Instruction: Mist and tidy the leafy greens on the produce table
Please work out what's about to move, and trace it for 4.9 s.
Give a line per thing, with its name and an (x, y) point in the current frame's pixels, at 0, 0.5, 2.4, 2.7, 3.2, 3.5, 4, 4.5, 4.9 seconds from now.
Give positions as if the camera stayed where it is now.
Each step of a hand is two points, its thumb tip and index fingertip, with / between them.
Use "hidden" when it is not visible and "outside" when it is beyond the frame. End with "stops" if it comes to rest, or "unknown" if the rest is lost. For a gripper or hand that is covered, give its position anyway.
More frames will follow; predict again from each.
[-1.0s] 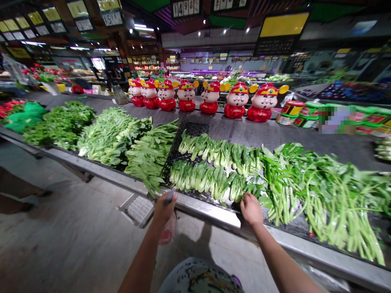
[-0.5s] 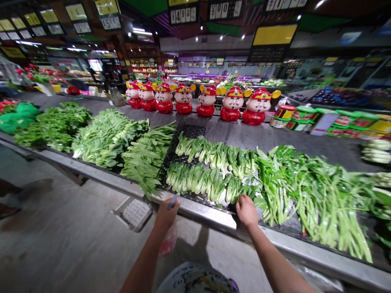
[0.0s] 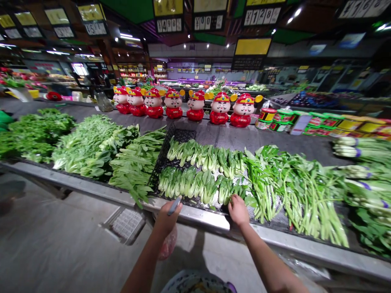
clear pink spray bottle with gray nozzle: (169, 236) (176, 230) hidden (241, 209) (252, 205) (257, 196) (267, 203) (261, 211) (253, 205)
right hand: (231, 201)/(229, 199) (231, 201)/(227, 197) (248, 201)/(242, 192) (237, 207)/(239, 184) (252, 190)/(248, 181) (257, 178)/(253, 173) (256, 179)/(251, 176) (244, 187)/(241, 187) (237, 183)/(234, 182)

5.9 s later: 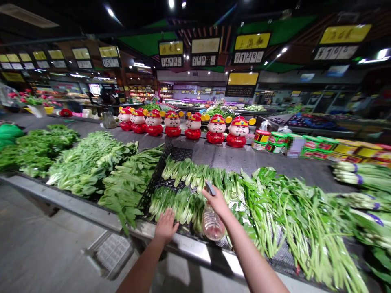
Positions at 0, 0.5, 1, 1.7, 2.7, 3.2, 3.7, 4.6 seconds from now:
clear pink spray bottle with gray nozzle: (213, 217) (202, 216) (201, 218) (194, 224) (192, 253) (202, 255) (210, 265) (224, 285)
left hand: (177, 223)/(176, 213) (178, 223)/(177, 213) (178, 222)/(176, 213) (166, 224)/(164, 216) (165, 224)/(164, 216) (165, 224)/(164, 219) (183, 226)/(182, 217) (192, 231)/(191, 220)
right hand: (201, 190)/(202, 191) (194, 190)/(196, 190) (192, 191)/(195, 193) (186, 196)/(189, 198) (177, 222)/(181, 222) (187, 224)/(189, 223) unknown

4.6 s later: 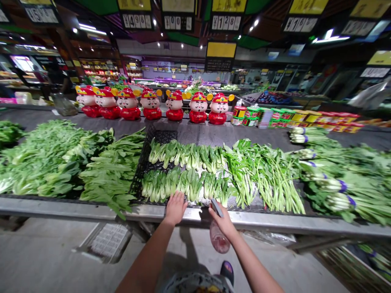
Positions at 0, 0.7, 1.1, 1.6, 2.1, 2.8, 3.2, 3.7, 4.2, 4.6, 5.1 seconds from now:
clear pink spray bottle with gray nozzle: (219, 231) (216, 215) (219, 210) (234, 211) (246, 209) (252, 199) (253, 201) (255, 202) (257, 202) (258, 209) (258, 218)
left hand: (187, 202)/(185, 194) (186, 202)/(185, 194) (186, 202)/(185, 194) (202, 201)/(200, 193) (211, 201)/(209, 193) (211, 203)/(209, 197) (210, 203)/(208, 197) (210, 203)/(209, 197) (209, 203)/(209, 197) (210, 204)/(209, 197) (204, 201)/(200, 193)
right hand: (209, 207)/(209, 207) (209, 192)/(209, 192) (214, 188)/(213, 187) (225, 185)/(224, 188) (237, 184)/(234, 184) (244, 174)/(241, 177) (244, 175)/(244, 180) unknown

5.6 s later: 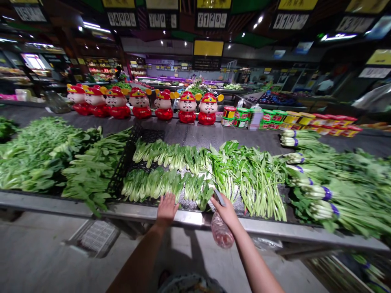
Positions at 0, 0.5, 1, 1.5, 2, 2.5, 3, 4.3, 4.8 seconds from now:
clear pink spray bottle with gray nozzle: (221, 225) (221, 235) (215, 236) (215, 236) (224, 239) (231, 244) (233, 245) (245, 226) (243, 211)
left hand: (177, 204)/(175, 196) (177, 204)/(176, 195) (177, 205)/(175, 195) (178, 204)/(174, 195) (177, 204)/(175, 194) (192, 204)/(190, 195) (193, 206)/(191, 198) (204, 206)/(204, 196) (204, 208)/(203, 199)
right hand: (211, 197)/(211, 198) (208, 203)/(210, 207) (199, 206)/(201, 210) (198, 209)/(199, 210) (205, 211)/(206, 212) (214, 210)/(215, 214) (222, 215)/(219, 212) (240, 197)/(238, 196) (239, 184)/(236, 186)

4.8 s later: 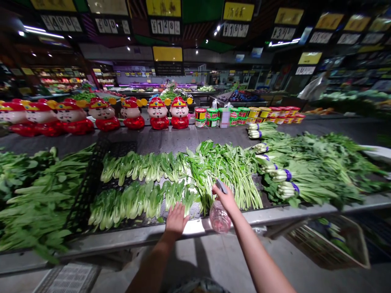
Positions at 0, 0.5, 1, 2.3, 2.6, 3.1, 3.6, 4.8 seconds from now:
clear pink spray bottle with gray nozzle: (220, 212) (223, 198) (232, 206) (233, 243) (231, 254) (229, 262) (227, 265) (204, 217)
left hand: (187, 215)/(185, 206) (186, 215)/(186, 208) (186, 215)/(187, 207) (186, 215)/(185, 209) (186, 215)/(185, 209) (186, 215)/(185, 209) (187, 215)/(186, 209) (175, 215)/(174, 210)
right hand: (213, 185)/(212, 186) (219, 173)/(218, 176) (229, 180)/(228, 181) (226, 207)/(225, 207) (223, 214)/(222, 210) (218, 221)/(220, 226) (215, 225)/(216, 227) (195, 188)/(195, 190)

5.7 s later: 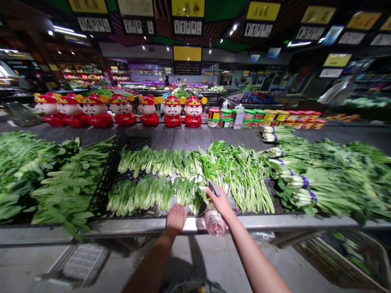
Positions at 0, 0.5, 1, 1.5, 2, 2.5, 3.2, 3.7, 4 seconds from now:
clear pink spray bottle with gray nozzle: (215, 216) (221, 234) (229, 248) (234, 258) (249, 257) (261, 252) (270, 254) (261, 239) (250, 213)
left hand: (185, 210)/(184, 206) (186, 210)/(184, 206) (186, 210)/(185, 206) (185, 209)/(184, 204) (205, 210)/(203, 202) (213, 211)/(209, 202) stops
right hand: (205, 187)/(205, 190) (208, 202)/(209, 206) (214, 213)/(214, 215) (218, 219)/(219, 225) (234, 218)/(231, 215) (247, 217)/(242, 217) (253, 220)/(248, 221) (249, 211)/(244, 209) (242, 189)/(238, 184)

